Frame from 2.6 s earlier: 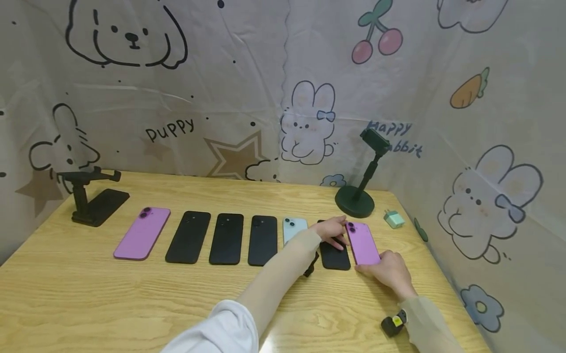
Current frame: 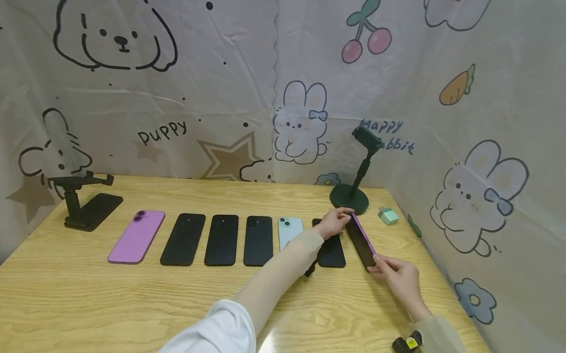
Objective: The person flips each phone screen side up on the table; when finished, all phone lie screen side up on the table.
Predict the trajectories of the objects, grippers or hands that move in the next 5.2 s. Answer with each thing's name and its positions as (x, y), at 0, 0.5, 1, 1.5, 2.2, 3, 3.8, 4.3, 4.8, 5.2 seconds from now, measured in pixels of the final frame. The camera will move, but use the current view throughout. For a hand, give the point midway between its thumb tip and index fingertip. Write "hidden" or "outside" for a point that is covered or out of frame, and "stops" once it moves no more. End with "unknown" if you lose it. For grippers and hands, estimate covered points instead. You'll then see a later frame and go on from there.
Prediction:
left hand: (350, 213) (348, 215) (348, 220) (346, 219) (346, 222) (347, 220) (346, 220) (331, 212) (319, 213) (317, 219)
right hand: (371, 254) (377, 251) (384, 252) (383, 256) (379, 262) (373, 261) (372, 263) (370, 260) (342, 257) (338, 256)

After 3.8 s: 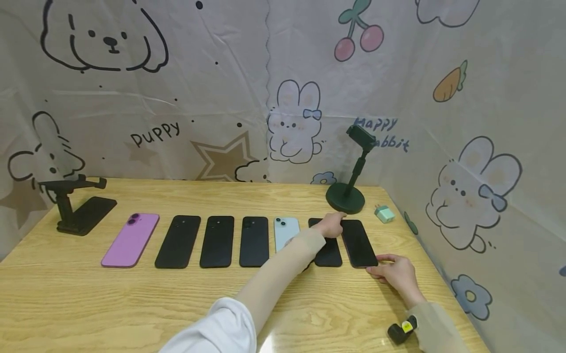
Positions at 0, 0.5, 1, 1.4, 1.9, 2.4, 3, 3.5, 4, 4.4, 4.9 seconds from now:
left hand: (342, 218) (327, 211) (315, 212) (313, 218) (312, 219) (313, 220) (312, 220) (310, 216) stops
right hand: (369, 261) (366, 258) (338, 255) (334, 255) (331, 257) stops

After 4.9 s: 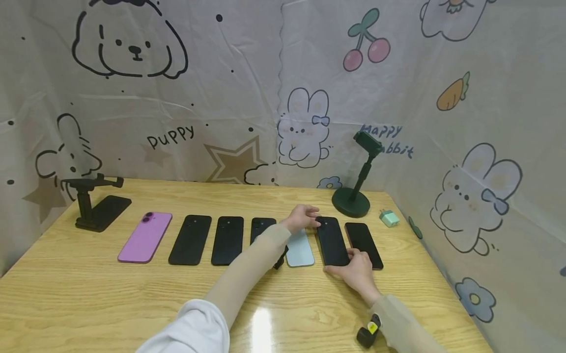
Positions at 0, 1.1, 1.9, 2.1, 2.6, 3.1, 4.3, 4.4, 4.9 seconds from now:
right hand: (335, 256) (333, 252) (340, 250) (343, 250) (349, 250) (352, 250) (348, 260) stops

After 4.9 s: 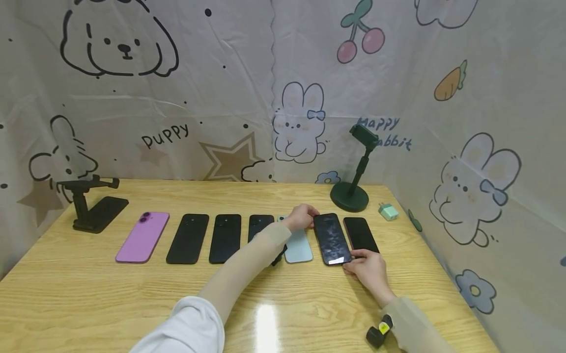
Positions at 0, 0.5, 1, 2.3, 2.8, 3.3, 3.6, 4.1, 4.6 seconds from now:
left hand: (313, 217) (315, 216) (314, 217) (308, 214) (296, 211) (291, 212) (285, 213) (284, 219) (284, 223)
right hand: (344, 255) (343, 256) (342, 256) (338, 257) (320, 256) (308, 251) (306, 250) (304, 254) (302, 255)

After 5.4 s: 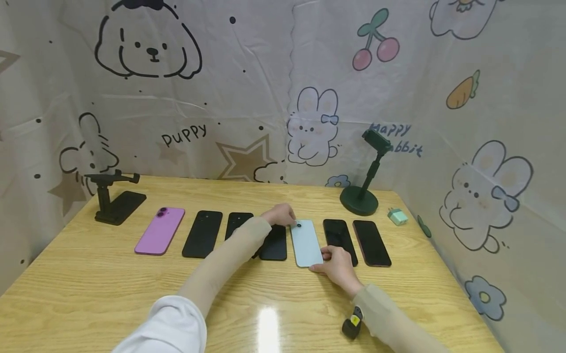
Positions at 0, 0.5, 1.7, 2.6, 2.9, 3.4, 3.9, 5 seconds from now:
left hand: (295, 222) (296, 218) (297, 215) (305, 209) (304, 208) (305, 207) (307, 206) (300, 210)

